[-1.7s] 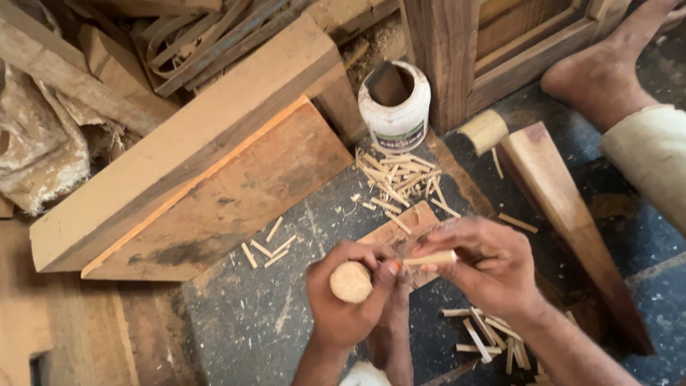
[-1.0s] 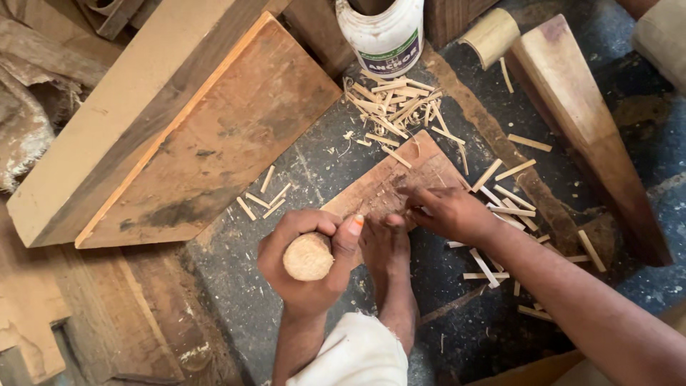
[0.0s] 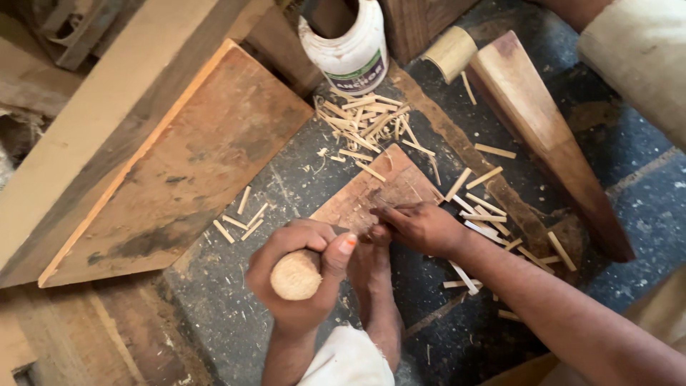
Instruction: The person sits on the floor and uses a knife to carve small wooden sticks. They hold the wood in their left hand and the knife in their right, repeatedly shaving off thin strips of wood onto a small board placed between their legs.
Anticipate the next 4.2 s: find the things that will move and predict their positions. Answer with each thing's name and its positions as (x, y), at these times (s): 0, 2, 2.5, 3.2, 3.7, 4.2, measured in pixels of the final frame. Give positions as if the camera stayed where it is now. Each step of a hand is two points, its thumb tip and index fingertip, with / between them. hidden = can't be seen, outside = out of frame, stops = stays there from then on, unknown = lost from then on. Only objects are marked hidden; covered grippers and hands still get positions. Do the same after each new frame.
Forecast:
chisel with round wooden handle: (297, 276) (272, 267) (277, 262) (285, 253) (299, 294) (212, 267)
small wooden stick: hidden hidden hidden (344, 244) (278, 329) hidden
left hand: (346, 235)/(322, 243) (329, 237)/(315, 245) unknown
right hand: (384, 234)/(374, 209) outside outside (438, 150)/(459, 132) (392, 229)/(387, 194) (430, 184)/(431, 171)

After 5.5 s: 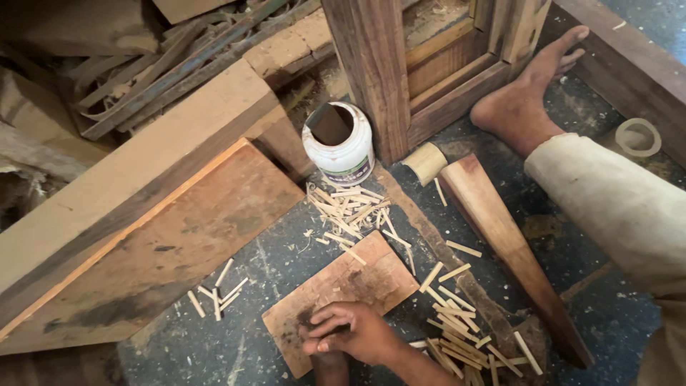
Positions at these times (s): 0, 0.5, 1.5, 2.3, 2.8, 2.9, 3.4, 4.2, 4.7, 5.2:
chisel with round wooden handle: hidden hidden outside outside outside outside outside (249, 380) (299, 338) (282, 341)
left hand: (298, 342)/(328, 311) outside outside outside outside outside outside (291, 379)/(286, 362) (341, 318)/(329, 303) (330, 316)/(317, 304)
right hand: (324, 346)/(314, 320) (337, 297)/(336, 287) (465, 273)/(446, 247) (466, 261)/(455, 234) (458, 264)/(451, 234) (456, 267)/(448, 236) (448, 269)/(437, 241) (461, 273)/(442, 240) (359, 297)/(352, 267) (360, 297)/(352, 276)

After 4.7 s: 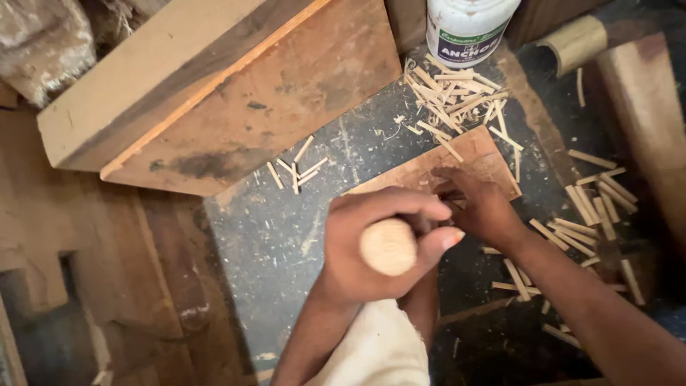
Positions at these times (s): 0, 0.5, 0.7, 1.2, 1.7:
chisel with round wooden handle: (389, 247) (368, 245) (358, 251) (359, 242) (364, 225)
left hand: (446, 235)/(434, 214) (429, 229)/(416, 212) (420, 235)/(406, 215) (417, 226)/(404, 210) (423, 212)/(400, 204)
right hand: (439, 209)/(439, 175) (439, 210)/(435, 184) (442, 212)/(433, 187) (433, 211)/(431, 186) (466, 194)/(466, 156)

